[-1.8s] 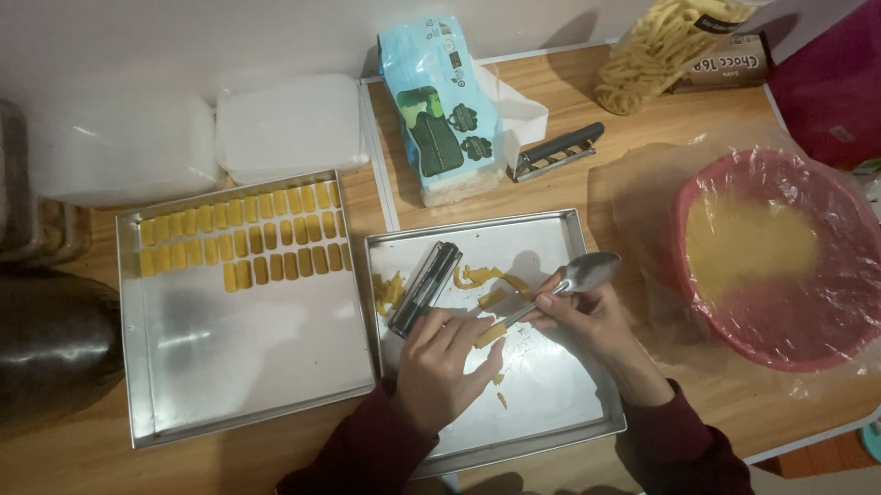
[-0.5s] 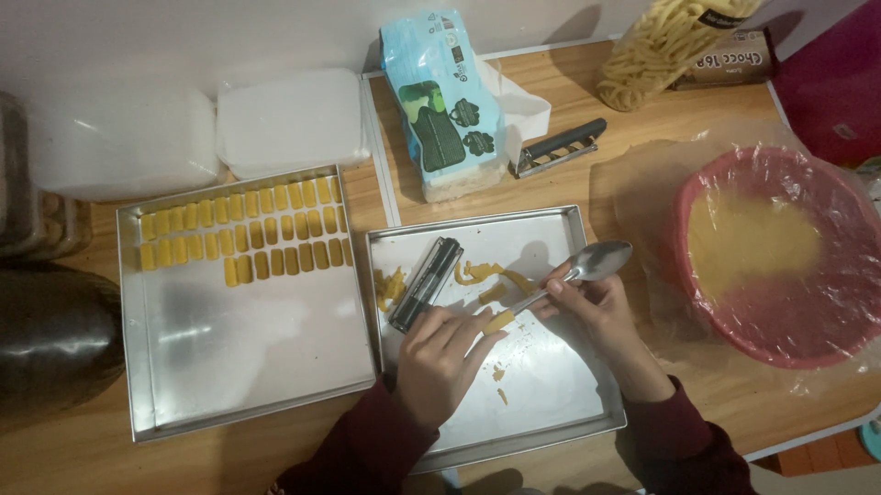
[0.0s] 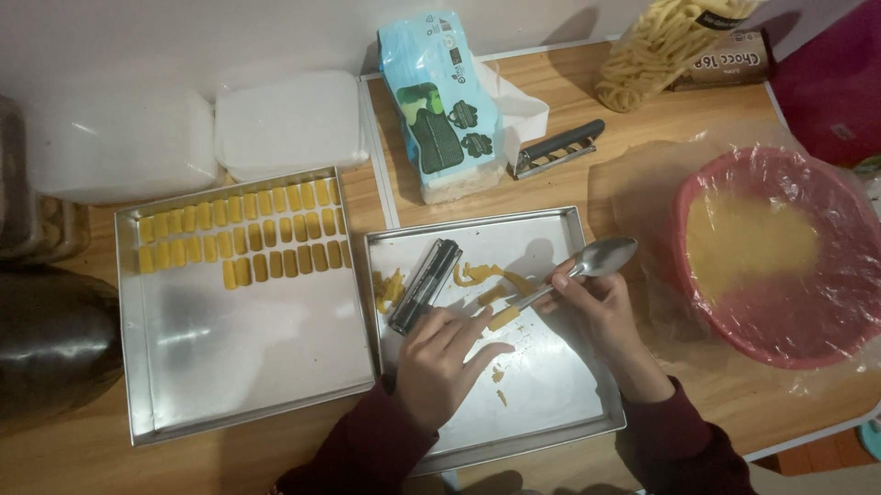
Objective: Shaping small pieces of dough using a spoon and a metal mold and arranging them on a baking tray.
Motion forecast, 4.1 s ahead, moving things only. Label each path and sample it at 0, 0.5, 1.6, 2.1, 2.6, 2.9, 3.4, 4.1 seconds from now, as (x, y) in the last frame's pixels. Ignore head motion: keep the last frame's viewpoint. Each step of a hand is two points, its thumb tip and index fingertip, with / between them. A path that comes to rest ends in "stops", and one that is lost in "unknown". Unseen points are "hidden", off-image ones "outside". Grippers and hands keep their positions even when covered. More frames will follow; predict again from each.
metal spoon: (566, 278) (564, 277) (552, 290) (542, 309) (537, 319) (540, 312) (557, 283) (548, 287)
small yellow dough piece: (504, 318) (504, 316) (499, 341) (521, 381) (521, 395) (519, 385) (495, 324) (487, 328)
left hand: (510, 343)/(490, 312) (508, 334)/(487, 307) (514, 345)/(509, 328) (522, 419)/(538, 364) (523, 422)/(533, 383) (523, 427)/(533, 348) (498, 332)/(494, 319) (502, 335)/(492, 315)
right hand: (556, 281)/(549, 281) (556, 281)/(548, 280) (540, 294)/(535, 298) (535, 314)/(541, 326) (529, 324)/(526, 335) (534, 317)/(532, 326) (552, 289)/(545, 281) (551, 282)/(539, 286)

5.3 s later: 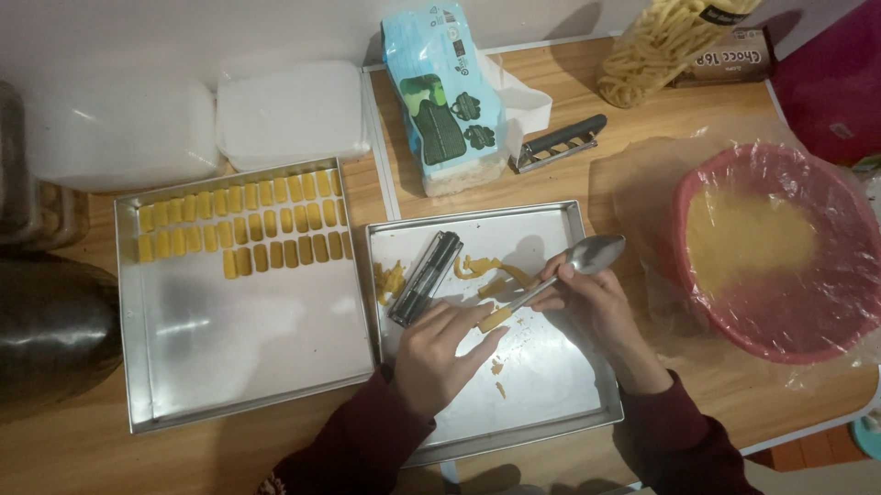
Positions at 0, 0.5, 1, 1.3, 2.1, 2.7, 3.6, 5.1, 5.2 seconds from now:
metal spoon: (555, 278) (560, 275) (555, 279) (576, 269) (580, 262) (578, 262) (573, 267) (582, 259) (579, 259)
small yellow dough piece: (496, 319) (498, 315) (489, 319) (487, 319) (230, 279) (213, 265) (214, 268) hidden (212, 266)
left hand: (503, 326)/(494, 313) (503, 327)/(490, 312) (502, 323)/(497, 316) (501, 324)/(495, 313) (229, 291)/(228, 271) (206, 269)/(202, 263) (199, 265)/(205, 263) (264, 269)/(240, 254) (346, 281)/(332, 261)
right hand: (559, 271)/(544, 279) (565, 268)/(547, 277) (561, 271)/(545, 277) (583, 257)/(568, 268) (584, 251)/(569, 262) (581, 250)/(567, 255) (575, 254)/(563, 265) (603, 245)/(575, 255) (608, 249)/(573, 255)

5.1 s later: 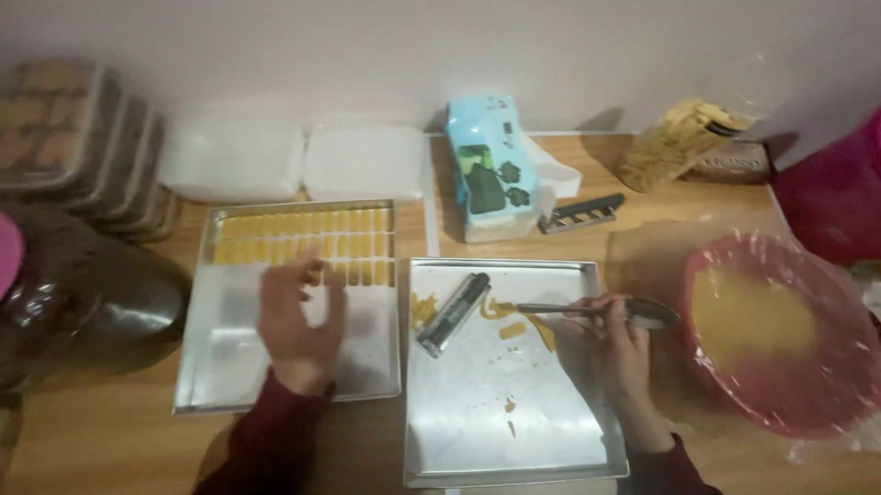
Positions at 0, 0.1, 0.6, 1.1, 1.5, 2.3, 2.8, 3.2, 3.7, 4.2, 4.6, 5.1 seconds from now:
metal spoon: (599, 311) (596, 311) (597, 305) (582, 288) (593, 292) (590, 294) (587, 295) (589, 294) (584, 294) (576, 296) (570, 295) (568, 296)
left hand: (334, 276)/(320, 259) (396, 297)/(390, 276) (506, 344)/(519, 325) (506, 348)/(514, 322) (507, 350)/(512, 326) (510, 351)/(513, 317) (510, 349)/(513, 319) (511, 349)/(514, 318) (511, 349)/(512, 315) (510, 343)/(513, 315) (509, 348)/(512, 312) (516, 347)/(515, 310)
right hand: (618, 300)/(593, 307) (623, 304)/(591, 307) (586, 309)/(587, 294) (578, 288)/(576, 291) (580, 292)/(599, 282) (576, 295)/(609, 291) (574, 295)/(605, 293) (577, 293)/(606, 292) (571, 295)/(600, 273) (565, 300)/(596, 274) (558, 304)/(588, 268) (561, 304)/(573, 278)

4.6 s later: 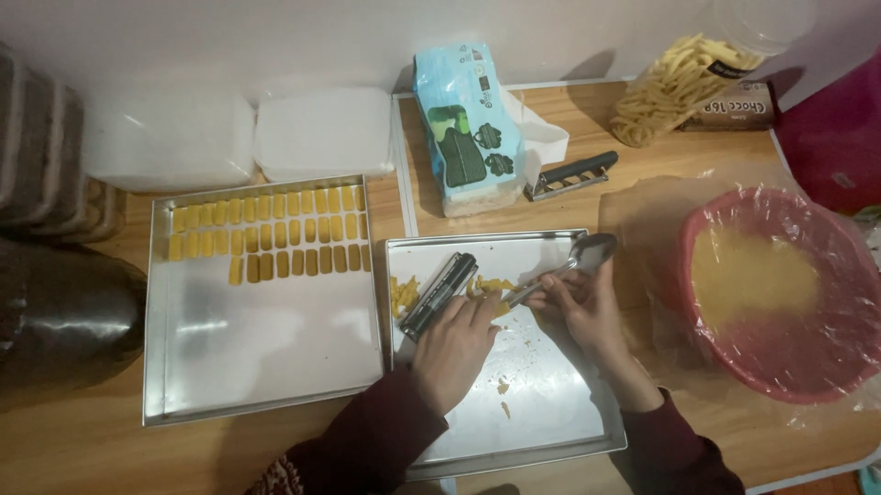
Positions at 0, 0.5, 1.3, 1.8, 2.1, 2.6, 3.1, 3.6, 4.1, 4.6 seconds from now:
metal spoon: (560, 271) (558, 273) (565, 275) (559, 280) (556, 281) (561, 279) (570, 275) (554, 297) stops
small yellow dough piece: (498, 309) (500, 313) (503, 318) (497, 321) (494, 322) (499, 320) (514, 315) (529, 375) (530, 371) (525, 359)
left hand: (497, 331)/(498, 294) (503, 330)/(501, 292) (512, 331)/(500, 313) (511, 335)/(503, 321) (508, 334)/(503, 323) (508, 333)/(501, 321) (522, 353)/(511, 319) (538, 402)/(550, 349) (540, 407)/(551, 347) (538, 402)/(542, 331)
right hand: (548, 281)/(578, 241) (550, 282)/(563, 252) (571, 269)/(568, 266) (569, 272)/(561, 266) (568, 273)/(558, 269) (574, 270)/(564, 267) (586, 264)/(577, 259) (557, 277)/(549, 275) stops

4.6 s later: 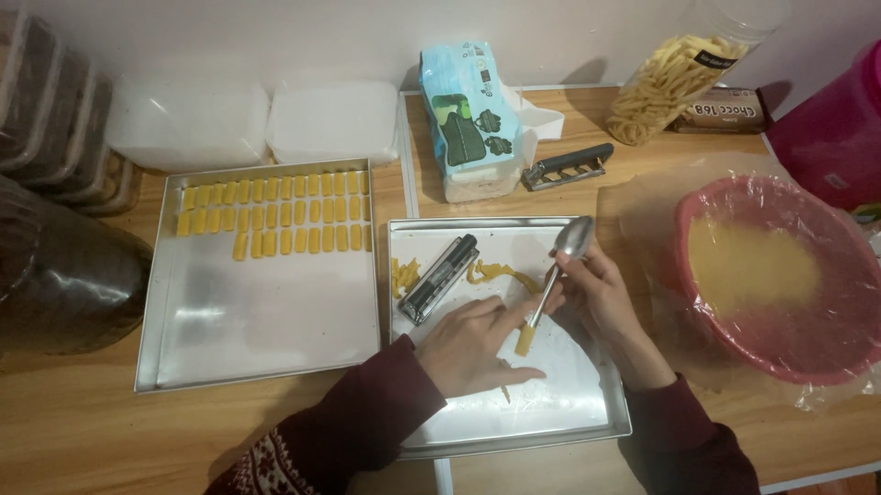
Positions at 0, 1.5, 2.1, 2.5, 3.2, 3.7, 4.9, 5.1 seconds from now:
small yellow dough piece: (524, 340) (494, 301) (497, 304) (527, 355) (530, 350) (519, 315) (519, 317) (504, 310)
left hand: (537, 372)/(540, 300) (504, 307)/(500, 291) (506, 312)/(509, 291) (523, 392)/(545, 336) (522, 398)/(537, 304) (521, 338)/(521, 296) (527, 340)/(531, 288) (517, 323)/(516, 281)
right hand: (563, 256)/(553, 256) (566, 256)/(557, 258) (564, 257)/(556, 255) (552, 264)/(548, 268) (559, 261)/(554, 263) (574, 247)/(571, 247) (571, 250)/(566, 247) (568, 253)/(564, 250)

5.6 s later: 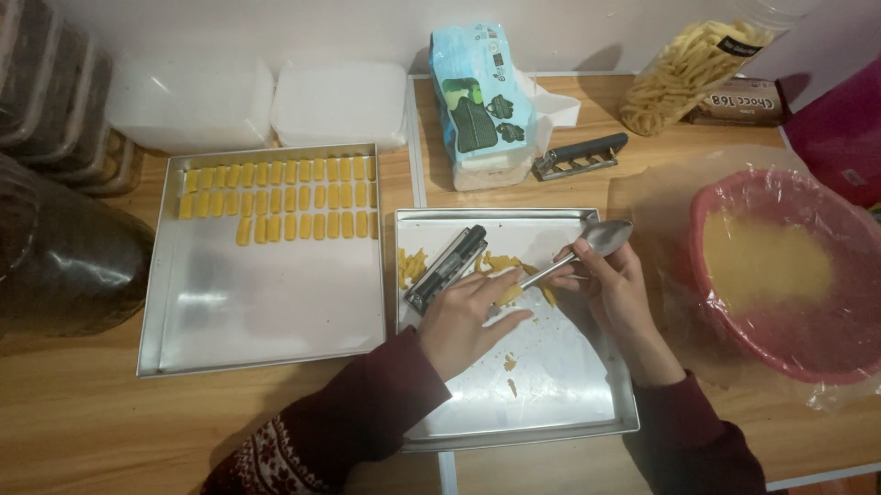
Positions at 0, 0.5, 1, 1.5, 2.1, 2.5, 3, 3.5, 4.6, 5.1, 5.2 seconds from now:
metal spoon: (566, 260) (568, 260) (573, 256) (574, 256) (571, 261) (572, 259) (578, 256) (577, 257) (598, 249) stops
small yellow dough piece: (508, 294) (506, 296) (511, 287) (511, 290) (508, 299) (509, 298) (514, 292) (513, 295) (511, 280) (485, 260) (482, 257)
left hand: (525, 311)/(523, 274) (524, 308)/(521, 273) (518, 300)/(508, 270) (523, 303)/(516, 272) (522, 307)/(515, 282) (524, 309)/(512, 274) (518, 303)/(514, 280) (517, 304)/(515, 282) (525, 290)/(521, 272) (482, 252)/(494, 241) (478, 252)/(486, 239)
right hand: (581, 246)/(575, 240) (581, 244)/(577, 239) (590, 242)/(586, 237) (588, 244)/(583, 239) (585, 248)/(579, 242) (585, 248)/(580, 242) (593, 242)/(590, 237) (592, 243)/(591, 239) (618, 233)/(624, 231) stops

